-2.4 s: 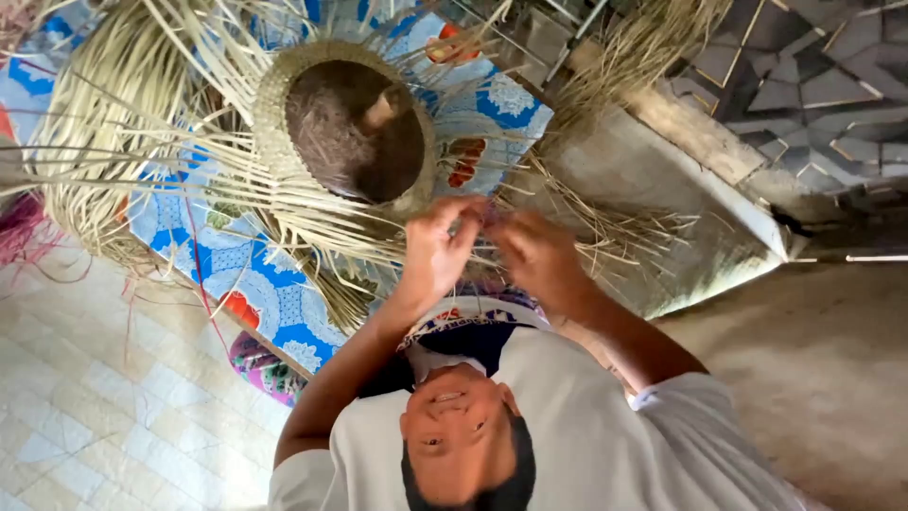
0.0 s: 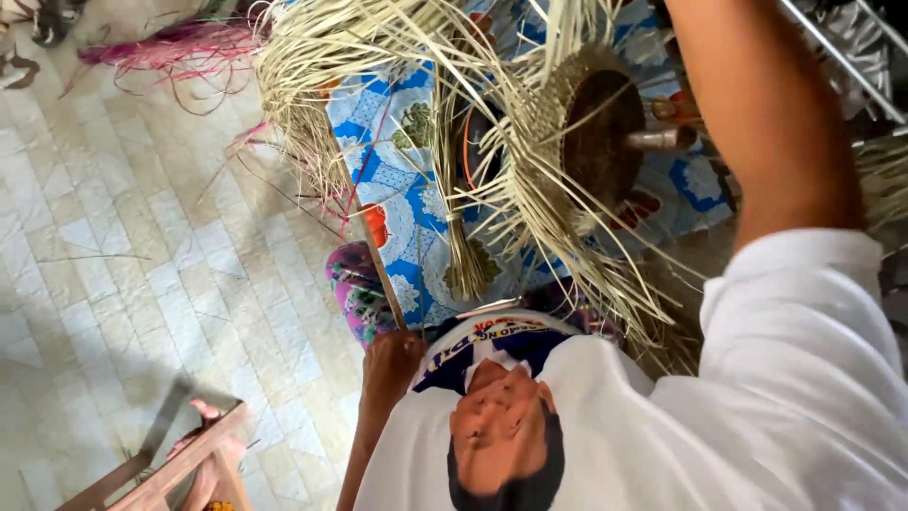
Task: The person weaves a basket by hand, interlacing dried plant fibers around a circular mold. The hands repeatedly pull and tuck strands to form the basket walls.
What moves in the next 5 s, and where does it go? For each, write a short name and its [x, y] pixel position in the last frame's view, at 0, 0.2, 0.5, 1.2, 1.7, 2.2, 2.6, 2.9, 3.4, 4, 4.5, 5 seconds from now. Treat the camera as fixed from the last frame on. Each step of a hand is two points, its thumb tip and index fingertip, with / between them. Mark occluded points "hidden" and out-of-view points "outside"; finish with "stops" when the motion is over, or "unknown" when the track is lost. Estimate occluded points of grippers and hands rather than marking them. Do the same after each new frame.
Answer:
left hand: [418, 341]/[418, 359] [401, 298]/[398, 295] [493, 182]/[488, 167] [540, 181]/[503, 217] [519, 178]/[510, 182] [546, 164]/[523, 162] [540, 152]/[534, 158] [527, 169]/[487, 187] [507, 165]/[513, 175] [504, 167]/[509, 176] [507, 164]/[512, 158] [513, 164]/[515, 169]

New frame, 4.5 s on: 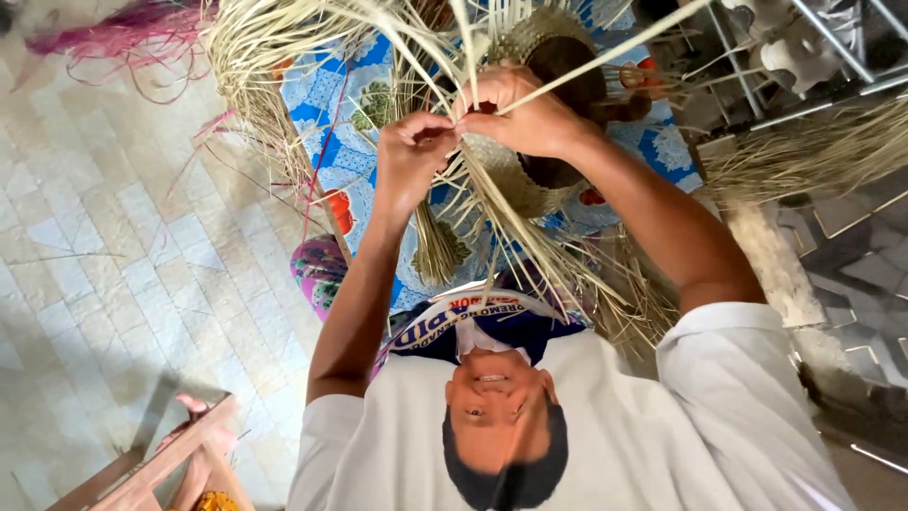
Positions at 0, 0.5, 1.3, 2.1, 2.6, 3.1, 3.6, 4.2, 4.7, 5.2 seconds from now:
left hand: [457, 135]/[462, 129] [464, 135]/[468, 141] [462, 130]/[475, 137] [463, 128]/[473, 129] [464, 123]/[470, 139] [466, 119]/[468, 136] [471, 119]/[464, 140] [474, 119]/[478, 119] [480, 117]/[479, 119] [474, 111]/[474, 125]
right hand: [456, 127]/[459, 128] [457, 117]/[466, 119] [474, 145]/[465, 135] [477, 127]/[480, 128] [449, 101]/[455, 106] [484, 127]/[486, 128] [453, 92]/[455, 84] [487, 133]/[488, 133] [464, 81]/[483, 103] [469, 102]/[482, 99]

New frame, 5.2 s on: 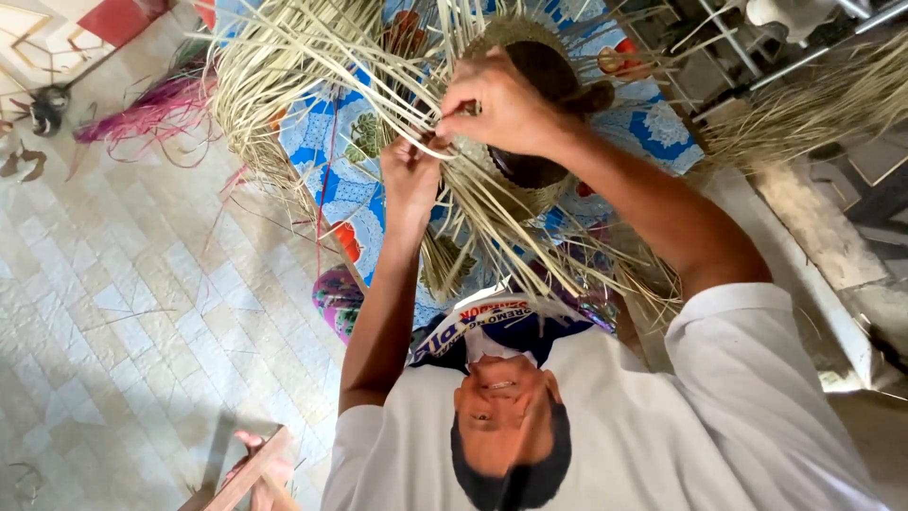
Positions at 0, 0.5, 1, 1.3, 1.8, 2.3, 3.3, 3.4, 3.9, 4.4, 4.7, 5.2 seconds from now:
left hand: [446, 137]/[448, 150] [464, 137]/[460, 157] [469, 145]/[447, 191] [469, 156]/[454, 174] [460, 140]/[451, 142] [467, 140]/[449, 154] [438, 147]/[436, 152] [440, 150]/[439, 153] [433, 153]/[438, 158] [435, 152]/[443, 159] [420, 156]/[442, 151] [435, 144]/[431, 139]
right hand: [439, 130]/[450, 125] [491, 191]/[496, 202] [473, 247]/[490, 238] [478, 229]/[493, 232] [487, 180]/[492, 192] [466, 121]/[448, 123] [413, 223]/[396, 222] [424, 229]/[389, 227] [482, 161]/[454, 133] [430, 142]/[430, 130] stops

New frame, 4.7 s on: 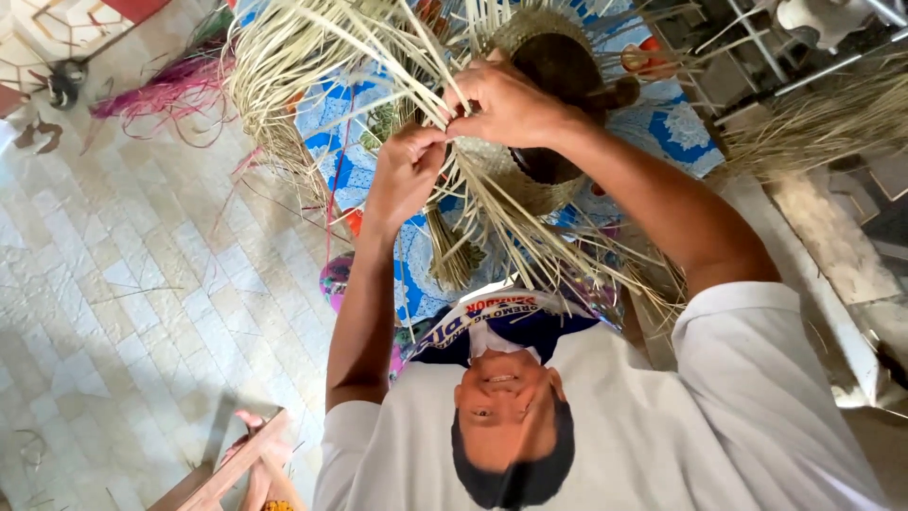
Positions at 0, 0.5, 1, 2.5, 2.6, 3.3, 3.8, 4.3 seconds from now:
left hand: [436, 146]/[458, 141] [452, 134]/[449, 129] [453, 143]/[463, 145] [458, 134]/[466, 146] [458, 135]/[465, 144] [459, 127]/[452, 154] stops
right hand: [448, 134]/[453, 122] [449, 133]/[452, 123] [450, 136]/[472, 122] [444, 116]/[450, 114] [444, 119]/[449, 108] [450, 117]/[450, 109] [453, 120]/[464, 108] [460, 109]/[465, 107]

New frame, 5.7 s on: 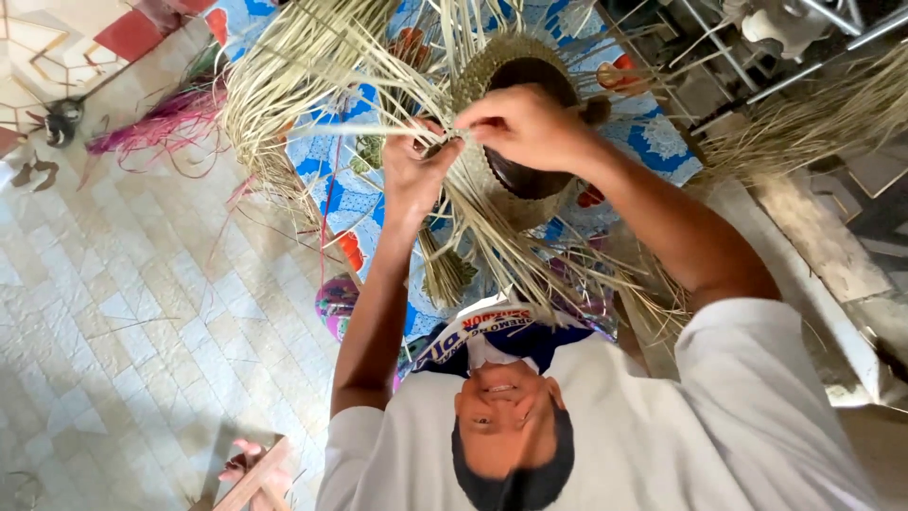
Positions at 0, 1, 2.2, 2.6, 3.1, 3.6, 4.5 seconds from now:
left hand: [459, 141]/[443, 137] [444, 152]/[434, 161] [427, 159]/[435, 171] [430, 149]/[429, 146] [440, 154]/[442, 156] [433, 150]/[443, 162] [436, 144]/[443, 156]
right hand: [472, 134]/[452, 131] [409, 308]/[402, 308] [426, 146]/[428, 136] [421, 143]/[447, 143] [428, 148]/[451, 142] [418, 135]/[431, 139] [424, 128]/[422, 126]

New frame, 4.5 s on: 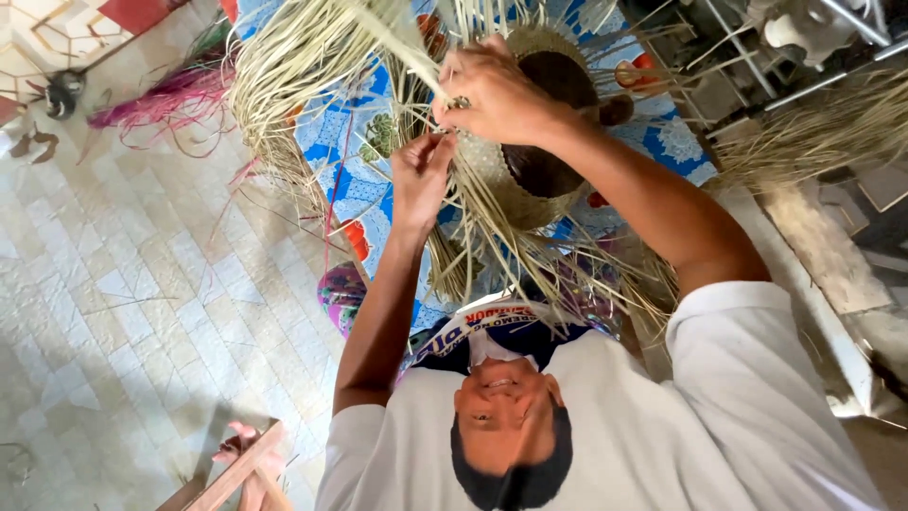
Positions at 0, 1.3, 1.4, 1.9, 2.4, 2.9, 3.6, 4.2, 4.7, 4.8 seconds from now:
left hand: [453, 136]/[460, 149] [459, 134]/[459, 140] [461, 134]/[459, 134] [464, 133]/[454, 152] [465, 133]/[459, 139] [465, 127]/[463, 130] [474, 135]/[446, 134] [449, 111]/[433, 134] [445, 144]/[439, 143] [445, 144]/[439, 145]
right hand: [443, 119]/[441, 118] [439, 121]/[443, 112] [436, 118]/[447, 112] [474, 138]/[475, 139] [440, 102]/[450, 96] [481, 169]/[485, 176] [486, 132]/[461, 120] [459, 137]/[469, 127] [431, 229]/[397, 216] [430, 226]/[406, 224]

